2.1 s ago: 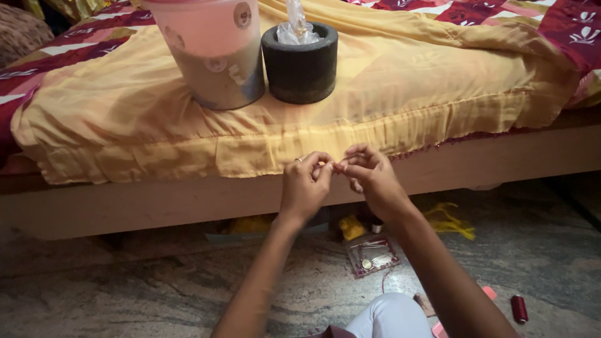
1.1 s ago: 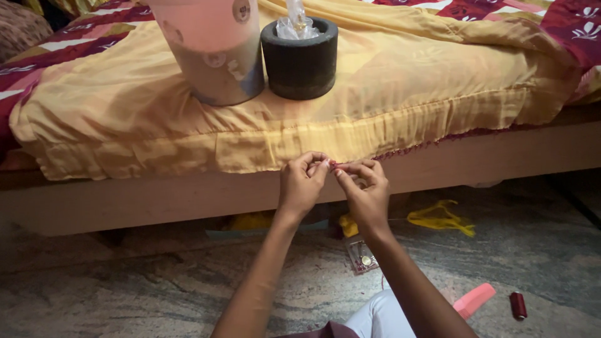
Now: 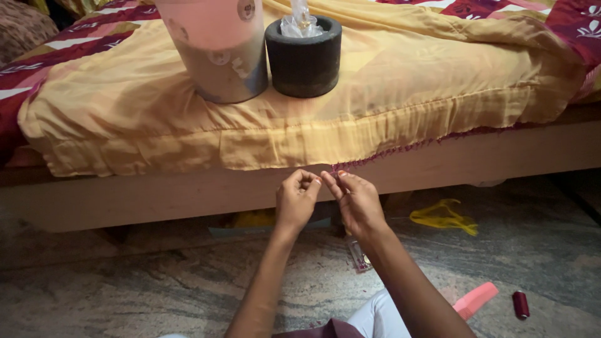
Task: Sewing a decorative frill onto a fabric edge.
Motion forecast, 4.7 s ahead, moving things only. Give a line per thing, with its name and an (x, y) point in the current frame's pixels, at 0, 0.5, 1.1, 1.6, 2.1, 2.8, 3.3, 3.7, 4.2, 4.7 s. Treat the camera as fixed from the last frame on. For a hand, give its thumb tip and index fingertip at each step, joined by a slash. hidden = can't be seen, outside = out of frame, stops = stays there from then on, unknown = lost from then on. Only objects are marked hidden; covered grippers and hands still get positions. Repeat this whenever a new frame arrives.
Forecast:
needle with maroon thread: (329, 177) (334, 168) (340, 163) (339, 162) (331, 170) (321, 178) (331, 175) (332, 168) stops
left hand: (317, 178)/(316, 182) (321, 155)/(331, 178) (335, 166)/(335, 162) (334, 161)/(332, 159) (321, 176)/(317, 169) (308, 189)/(305, 193) (318, 163)/(325, 170) (331, 169)/(332, 169) (329, 169)/(329, 168) (323, 169)/(323, 167)
right hand: (344, 173)/(338, 176) (344, 172)/(345, 171) (343, 166)/(342, 166) (345, 166)/(347, 161) (338, 174)/(339, 172) (354, 158)/(350, 163) (353, 172)/(352, 174) (340, 170)/(337, 168) (341, 168)/(336, 169) (336, 166)/(334, 168)

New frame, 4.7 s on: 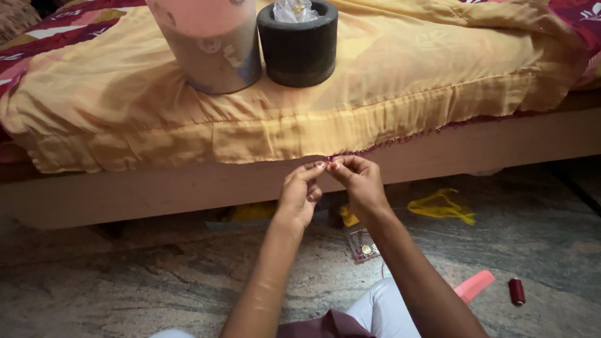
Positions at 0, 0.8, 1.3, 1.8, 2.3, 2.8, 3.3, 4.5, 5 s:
black-handled scissors: hidden hidden hidden hidden (419, 222) (413, 210) (411, 209) outside outside
needle with maroon thread: (327, 164) (322, 164) (324, 159) (321, 164) (328, 173) (324, 173) (322, 174) (350, 247) (300, 237)
left hand: (319, 166)/(320, 164) (320, 162)/(317, 164) (320, 157)/(322, 159) (318, 164)/(321, 165) (321, 173)/(325, 172) (320, 174)/(323, 175) (320, 175)/(321, 176) (352, 224)/(355, 229) (295, 235)/(296, 237)
right hand: (333, 163)/(331, 165) (332, 186)/(334, 184) unknown

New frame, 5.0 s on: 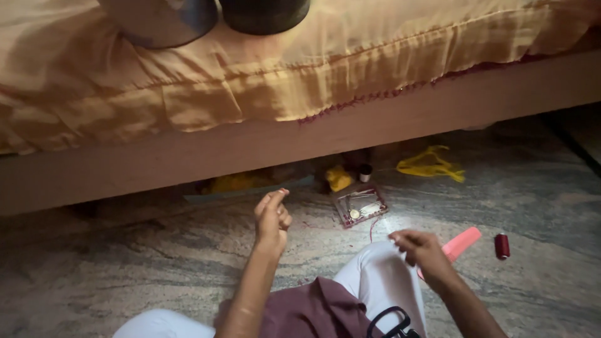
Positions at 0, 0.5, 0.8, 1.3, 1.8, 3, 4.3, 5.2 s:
needle with maroon thread: (287, 194) (288, 222) (297, 227) (295, 233) (303, 225) (307, 208) (301, 205) (307, 147)
left hand: (282, 192)/(283, 194) (286, 222)/(287, 221) (294, 231)/(295, 231) (295, 235)/(295, 236) (302, 226)/(302, 225) (300, 212)/(302, 206) (295, 206)/(299, 203) (281, 126)/(283, 122)
right hand: (394, 240)/(386, 243) (395, 210)/(396, 211) (349, 208)/(347, 203) (343, 207)/(341, 200) (335, 201)/(336, 198) (313, 206)/(313, 203) (302, 208)/(303, 204) (318, 146)/(317, 141)

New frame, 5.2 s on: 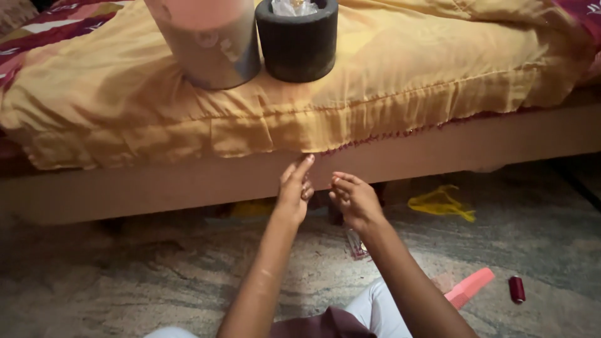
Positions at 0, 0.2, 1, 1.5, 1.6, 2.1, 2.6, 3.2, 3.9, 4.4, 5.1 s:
needle with maroon thread: (329, 178) (322, 172) (316, 165) (316, 165) (316, 165) (314, 166) (314, 165) (314, 165) (317, 165) (316, 153) (318, 152)
left hand: (309, 160)/(310, 157) (314, 154)/(307, 161) (308, 156)/(304, 162) (309, 154)/(303, 161) (310, 155)/(303, 160) (307, 154)/(305, 159) (307, 153)/(305, 158) (306, 154)/(303, 158) (308, 153)/(306, 160) (310, 149)/(310, 150) (310, 145)/(314, 147)
right hand: (339, 178)/(338, 174) (327, 175)/(326, 170) (320, 166)/(321, 164) (320, 165)/(320, 163) (320, 166)/(320, 162) (319, 164)/(320, 160) (319, 166)/(320, 162) (317, 165)/(320, 165) (326, 167)/(331, 162) (324, 139)/(324, 138) (328, 131)/(328, 133)

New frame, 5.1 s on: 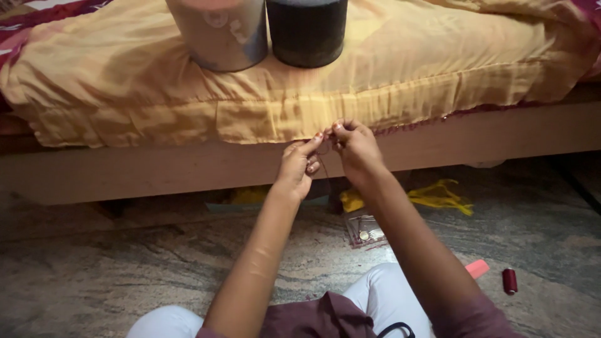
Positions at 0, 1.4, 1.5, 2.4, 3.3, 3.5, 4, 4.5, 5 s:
needle with maroon thread: (326, 143) (339, 188) (341, 187) (351, 184) (321, 154) (320, 155) (318, 165) (314, 208) (324, 155)
left hand: (318, 136)/(321, 137) (317, 157)/(322, 156) (316, 156)/(320, 154) (309, 153)/(310, 151) (314, 171)/(312, 171) (313, 171)/(311, 171) (310, 175)/(312, 173) (314, 156)/(316, 156) (317, 161)/(317, 163)
right hand: (337, 122)/(336, 124) (365, 215)/(363, 216) (371, 218)/(369, 219) (390, 215)/(392, 216) (330, 156)/(329, 150) (329, 159)/(327, 154) (325, 184)/(323, 178) (313, 281)/(313, 279) (336, 165)/(332, 156)

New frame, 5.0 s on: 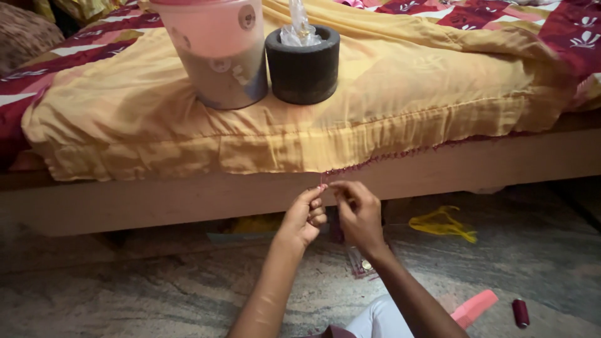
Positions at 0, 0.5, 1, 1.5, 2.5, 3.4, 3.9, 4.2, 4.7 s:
needle with maroon thread: (326, 183) (324, 183) (320, 168) (330, 170) (325, 181) (322, 181) (327, 173) (332, 173) (333, 176)
left hand: (320, 188)/(320, 190) (315, 182)/(316, 189) (316, 157)/(323, 177) (327, 172)/(326, 171) (313, 185)/(312, 185) (312, 178)/(314, 192) (322, 168)/(323, 175) (327, 178)/(327, 174) (323, 175)/(323, 174)
right hand: (338, 193)/(334, 185) (331, 184)/(334, 180) (328, 183)/(322, 174) (334, 166)/(332, 168) (333, 184)/(332, 182) (333, 186)/(332, 184) (330, 186)/(326, 177) (337, 171)/(335, 174) (342, 179)/(346, 173)

